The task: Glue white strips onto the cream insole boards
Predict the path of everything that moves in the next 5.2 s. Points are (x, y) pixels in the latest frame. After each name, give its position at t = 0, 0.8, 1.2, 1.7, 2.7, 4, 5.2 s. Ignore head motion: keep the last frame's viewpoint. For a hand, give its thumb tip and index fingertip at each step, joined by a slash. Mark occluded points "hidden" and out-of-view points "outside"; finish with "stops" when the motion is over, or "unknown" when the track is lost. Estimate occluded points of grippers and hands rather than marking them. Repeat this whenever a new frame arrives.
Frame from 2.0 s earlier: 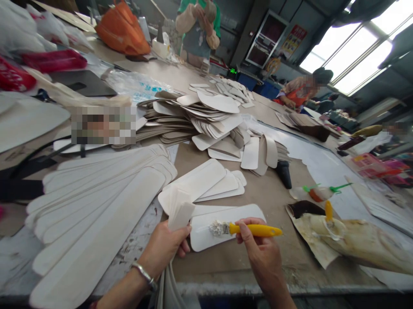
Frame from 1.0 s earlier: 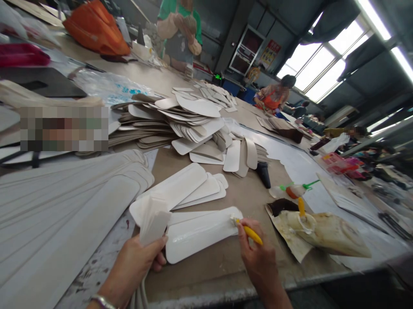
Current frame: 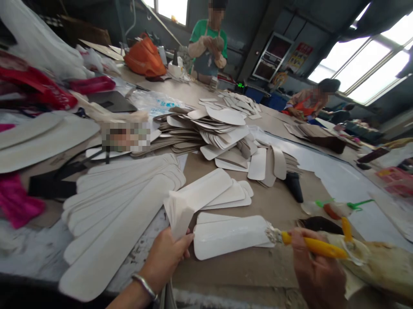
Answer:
yellow-handled glue brush: (307, 244) (233, 238) (268, 250) (303, 291) (209, 226) (273, 235) (279, 239)
bundle of white strips: (177, 225) (189, 243) (185, 254) (183, 242) (181, 234) (187, 233) (163, 225)
cream insole board: (232, 236) (232, 236) (232, 236) (232, 236) (232, 236) (232, 236) (222, 224)
white strip: hidden (210, 236) (221, 269) (273, 302) (231, 254) (229, 240) (221, 222)
left hand: (194, 232)/(190, 239) (211, 245)/(210, 250) (206, 258)/(203, 270) (199, 244)/(193, 260) (199, 233)/(191, 250) (203, 237)/(192, 262) (184, 222)/(170, 240)
right hand: (294, 234)/(291, 231) (214, 234)/(218, 248) (250, 237)/(251, 243) (271, 280)/(270, 294) (206, 230)/(208, 231) (270, 235)/(271, 237) (274, 215)/(272, 227)

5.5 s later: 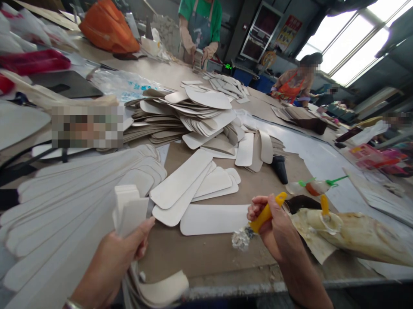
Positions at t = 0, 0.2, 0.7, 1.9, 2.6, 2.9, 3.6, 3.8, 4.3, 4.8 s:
yellow-handled glue brush: (260, 221) (255, 215) (264, 234) (227, 241) (267, 232) (267, 234) (234, 256) (275, 247) (209, 260) (219, 252)
bundle of white strips: (157, 229) (168, 229) (170, 252) (168, 243) (168, 243) (168, 242) (167, 241) (167, 240) (176, 254) (170, 256)
cream insole board: (191, 190) (183, 175) (180, 174) stops
cream insole board: (216, 220) (216, 220) (218, 239) (221, 242) stops
white strip: (192, 189) (183, 175) (180, 173) stops
right hand: (270, 194)/(257, 202) (272, 199)/(253, 204) (280, 221)/(263, 226) (227, 234)/(223, 236) (264, 229)/(262, 228) (261, 235)/(258, 230) (234, 255)/(228, 253) (267, 241)/(262, 238) (188, 263)/(195, 266) (198, 248)/(203, 259)

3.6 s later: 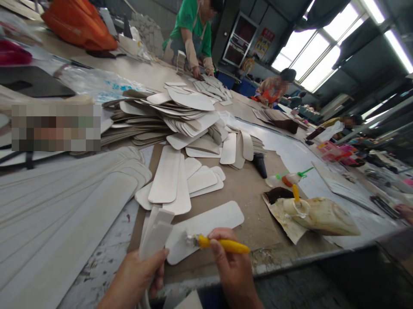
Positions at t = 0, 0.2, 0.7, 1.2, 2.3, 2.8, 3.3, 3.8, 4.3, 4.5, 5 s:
yellow-handled glue brush: (218, 244) (254, 232) (195, 249) (204, 242) (246, 246) (191, 229) (190, 230) (240, 223) (236, 220) (236, 220) (251, 218)
bundle of white strips: (154, 240) (154, 240) (163, 250) (156, 252) (152, 241) (148, 237) (152, 234) (154, 237) (158, 235) (160, 234) (158, 237)
cream insole board: (204, 230) (204, 230) (204, 230) (204, 230) (204, 230) (204, 230) (204, 230) (204, 230) (204, 230) (204, 230) (212, 239)
white strip: hidden hidden hidden (181, 235) (233, 258) (218, 259) (213, 249) (202, 233) (201, 234) (202, 235) (205, 235)
left hand: (171, 246)/(163, 274) (170, 246)/(163, 270) (184, 264)/(181, 264) (183, 250)/(183, 255) (168, 241)/(160, 259) (164, 241)/(156, 261) (167, 239)/(157, 259) (171, 240)/(155, 269) (175, 238)/(157, 268) stops
right hand: (218, 243)/(213, 242) (247, 227)/(243, 226) (175, 254)/(182, 258) (184, 240)/(190, 251) (226, 248)/(232, 259) (188, 238)/(193, 244) (191, 238)/(193, 241) (236, 224)/(237, 226) (234, 223)/(236, 225) (235, 224)/(235, 225) (246, 218)/(248, 223)

